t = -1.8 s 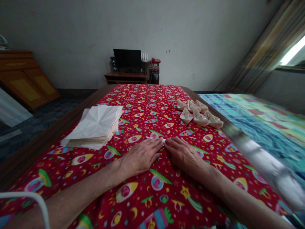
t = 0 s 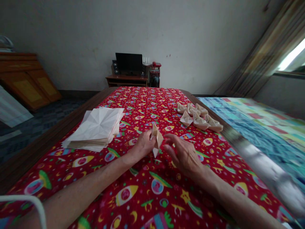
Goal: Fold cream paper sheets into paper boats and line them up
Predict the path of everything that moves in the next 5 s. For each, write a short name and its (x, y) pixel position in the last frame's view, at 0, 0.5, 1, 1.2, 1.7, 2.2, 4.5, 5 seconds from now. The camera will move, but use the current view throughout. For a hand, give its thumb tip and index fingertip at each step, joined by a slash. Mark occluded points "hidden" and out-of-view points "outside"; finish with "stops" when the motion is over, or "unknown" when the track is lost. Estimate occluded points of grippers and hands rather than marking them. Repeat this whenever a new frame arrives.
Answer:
cream folded paper boat: (156, 139) (161, 143) (163, 144) (163, 143) (161, 140) (176, 126) hidden hidden
left hand: (156, 136)/(158, 137) (158, 140)/(164, 137) (161, 140)/(166, 133) (165, 139)/(167, 131) (164, 136)/(163, 131) (158, 133)/(161, 131) (157, 143)/(165, 144) (152, 137)/(160, 138)
right hand: (164, 146)/(164, 141) (166, 143)/(166, 146) (167, 143)/(168, 144) (165, 142)/(166, 144) (165, 141)/(162, 142) (182, 126)/(179, 126) unknown

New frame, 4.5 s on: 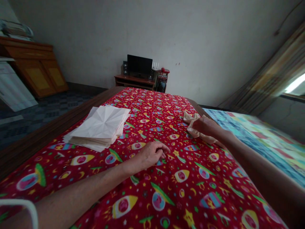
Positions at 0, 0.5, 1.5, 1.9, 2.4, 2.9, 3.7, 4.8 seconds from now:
creased cream paper sheet: (104, 122) (104, 122) (107, 121) (125, 120) (158, 143) (159, 148) (160, 146) (163, 145)
left hand: (161, 152)/(169, 153) (157, 145)/(166, 146) (109, 133)/(106, 137) (131, 135)/(128, 138) (166, 169)/(166, 162) (139, 151)/(148, 151) (146, 148)/(142, 154) (156, 147)/(160, 140)

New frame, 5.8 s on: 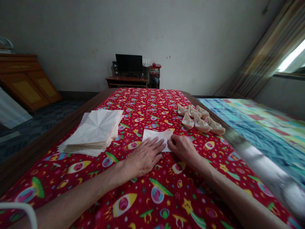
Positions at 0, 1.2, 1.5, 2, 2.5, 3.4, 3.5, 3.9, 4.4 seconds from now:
creased cream paper sheet: (157, 141) (158, 141) (159, 140) (159, 141) (159, 138) (161, 153) (162, 155) (162, 147) (161, 146)
left hand: (162, 157)/(167, 146) (149, 158)/(152, 145) (157, 152)/(158, 141) (153, 146)/(153, 134) (148, 137)/(152, 134) (151, 156)/(156, 155) (152, 160)/(156, 159) (153, 154)/(153, 156) (152, 147)/(151, 131)
right hand: (170, 140)/(172, 145) (172, 168)/(168, 150) (166, 154)/(161, 146) (163, 150)/(164, 141) (159, 152)/(157, 152) (174, 157)/(166, 152) (175, 160)/(168, 157) (176, 156)/(173, 159) (172, 147)/(176, 154)

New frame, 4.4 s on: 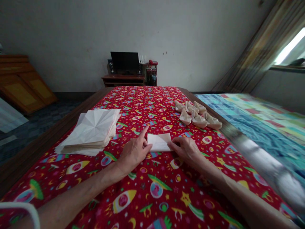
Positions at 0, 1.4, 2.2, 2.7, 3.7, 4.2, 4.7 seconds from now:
left hand: (150, 144)/(149, 128) (160, 163)/(164, 149) (145, 163)/(154, 153) (154, 144)/(158, 132) (160, 156)/(161, 153) (158, 153)/(156, 159) (154, 150)/(150, 155)
right hand: (170, 144)/(174, 150) (168, 168)/(163, 146) (172, 168)/(165, 151) (169, 146)/(173, 144) (168, 151)/(168, 154) (172, 154)/(171, 157) (170, 151)/(171, 153)

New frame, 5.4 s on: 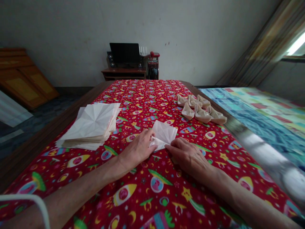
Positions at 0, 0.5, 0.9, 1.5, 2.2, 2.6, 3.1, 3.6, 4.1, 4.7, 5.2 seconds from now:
creased cream paper sheet: (163, 135) (162, 136) (162, 135) (161, 137) (164, 136) (167, 144) (166, 142) (165, 139) (161, 132) (159, 132) (158, 131)
left hand: (155, 145)/(156, 140) (159, 152)/(165, 148) (158, 155)/(167, 150) (142, 159)/(157, 153) (153, 145)/(156, 146) (157, 146)/(160, 147) (159, 154)/(163, 145) (158, 149)/(162, 140) (154, 138)/(159, 137) (148, 143)/(157, 137) (147, 144)/(157, 138)
right hand: (172, 154)/(168, 153) (175, 155)/(173, 154) (176, 155)/(172, 154) (175, 154)/(172, 154) (175, 135)/(173, 128) (178, 156)/(176, 157) (172, 161)/(168, 156) (172, 154)/(169, 155) (164, 147)/(165, 150) (167, 142)/(165, 146) (164, 133)/(169, 138)

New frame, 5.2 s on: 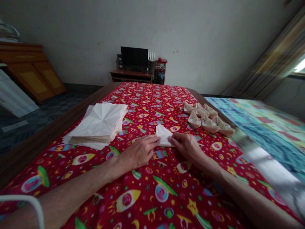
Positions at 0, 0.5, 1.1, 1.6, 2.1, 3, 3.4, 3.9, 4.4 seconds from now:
left hand: (153, 148)/(162, 143) (151, 149)/(164, 142) (148, 147)/(164, 139) (151, 149)/(164, 144) (153, 150)/(162, 146) (153, 150)/(162, 147) (154, 150)/(162, 147) (152, 150)/(163, 146) (162, 140)/(161, 139)
right hand: (170, 139)/(174, 145) (169, 139)/(172, 143) (169, 139)/(172, 143) (168, 139)/(172, 142) (169, 139)/(173, 142) (181, 162)/(176, 147) (170, 156)/(166, 149) (177, 156)/(173, 154) (174, 145)/(175, 145)

